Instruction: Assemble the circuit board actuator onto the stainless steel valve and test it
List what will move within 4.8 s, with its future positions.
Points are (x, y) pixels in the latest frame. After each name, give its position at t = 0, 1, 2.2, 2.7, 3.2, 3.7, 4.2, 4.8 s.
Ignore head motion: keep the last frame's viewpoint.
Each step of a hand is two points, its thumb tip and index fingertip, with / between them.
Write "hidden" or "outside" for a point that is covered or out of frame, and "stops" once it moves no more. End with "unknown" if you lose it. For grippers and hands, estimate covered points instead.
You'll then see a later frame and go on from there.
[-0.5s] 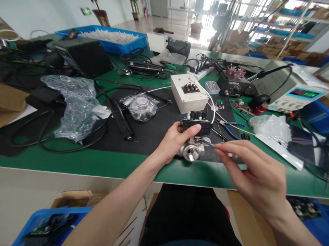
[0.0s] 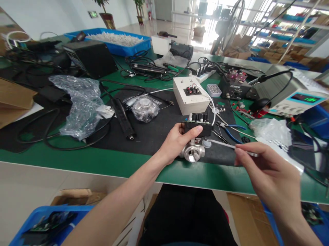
steel valve with black circuit board actuator: (195, 140) (196, 138) (196, 137) (192, 135) (192, 135) (189, 145) (190, 149) (187, 142)
silver open-end wrench: (230, 146) (220, 140) (214, 142) (216, 139) (230, 133) hidden hidden hidden
left hand: (200, 128)/(195, 128) (205, 123)/(195, 129) (186, 134)/(184, 144) (182, 134)/(181, 142) (190, 149)/(186, 137) (191, 152)/(188, 140) (190, 152)/(186, 141) (192, 153)/(185, 142)
right hand: (235, 153)/(236, 149) (227, 143)/(223, 142) (214, 140)/(218, 148) (218, 140)/(220, 146) (235, 136)/(237, 130) (169, 129)/(165, 125) (165, 132)/(157, 132) (176, 132)/(170, 126)

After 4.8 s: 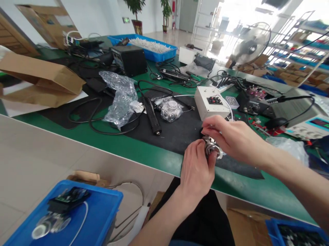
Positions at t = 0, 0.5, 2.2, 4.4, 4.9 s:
right hand: (208, 133)/(203, 128) (195, 129)/(189, 125) (189, 135)/(180, 134) (210, 119)/(222, 131) (217, 125)/(228, 136)

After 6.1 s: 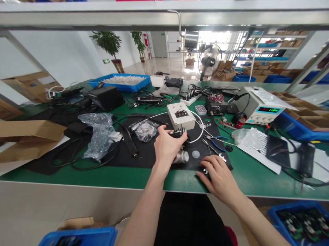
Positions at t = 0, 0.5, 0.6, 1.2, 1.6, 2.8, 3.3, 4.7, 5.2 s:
left hand: (185, 133)/(167, 126) (164, 137)/(173, 136) (166, 136)/(178, 136) (162, 150)/(156, 147) (162, 155)/(156, 152) (175, 165)/(175, 159) (179, 165)/(181, 166) (174, 151)/(179, 151) (163, 159)/(165, 152)
right hand: (200, 173)/(200, 165) (181, 167)/(182, 151) (184, 165)/(185, 149) (184, 164)/(175, 152) (203, 129)/(202, 128) (187, 151)/(189, 153) (182, 166)/(182, 168) (191, 148)/(185, 148) (209, 124)/(208, 124)

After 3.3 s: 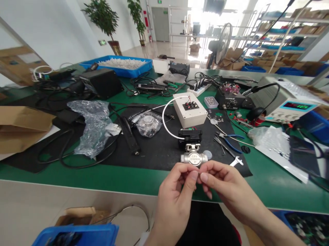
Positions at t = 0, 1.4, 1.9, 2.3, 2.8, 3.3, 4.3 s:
left hand: (195, 173)/(197, 174) (186, 152)/(190, 151) (171, 161)/(174, 153) (166, 157)/(168, 151) (196, 174)/(192, 166) (190, 172)/(193, 170) (187, 154)/(190, 150)
right hand: (201, 177)/(199, 177) (205, 148)/(197, 148) (223, 119)/(221, 119) (220, 122)/(223, 122) (213, 151)/(211, 150) (206, 165)/(203, 166) (197, 149)/(199, 150)

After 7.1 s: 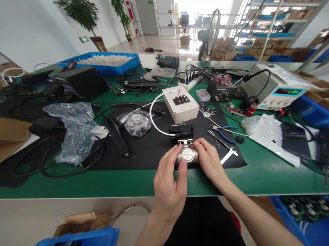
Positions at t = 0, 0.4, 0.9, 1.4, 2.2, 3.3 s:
steel valve with black circuit board actuator: (185, 143) (185, 143) (184, 144) (184, 143) (185, 143) (179, 155)
silver open-end wrench: (227, 156) (227, 156) (227, 156) (227, 156) (227, 156) (193, 150)
left hand: (184, 163)/(181, 147) (185, 162)/(179, 145) (183, 160)/(178, 146) (183, 160)/(178, 147) (193, 160)/(197, 147) (184, 177)/(191, 163)
right hand: (193, 142)/(192, 150) (193, 142)/(192, 150) (193, 141)/(192, 150) (193, 141)/(193, 151) (217, 195)/(218, 172) (195, 153)/(193, 148)

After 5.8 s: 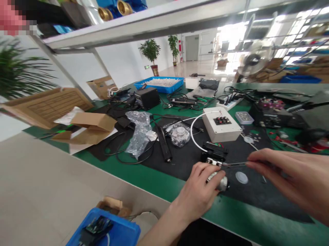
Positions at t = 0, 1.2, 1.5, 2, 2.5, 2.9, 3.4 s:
silver open-end wrench: (244, 164) (227, 160) (242, 164) (237, 169) (236, 172) (263, 169) (227, 149)
left hand: (220, 188)/(226, 174) (217, 184)/(227, 173) (215, 183)/(225, 173) (227, 193)/(225, 173) (228, 193)/(225, 172) (209, 162)/(208, 167) (209, 164)/(209, 166)
right hand: (256, 169)/(253, 165) (235, 155)/(241, 157) (257, 167)/(258, 170) (245, 176)/(251, 180) (240, 176)/(246, 182) (273, 178)/(268, 170) (225, 144)/(226, 137)

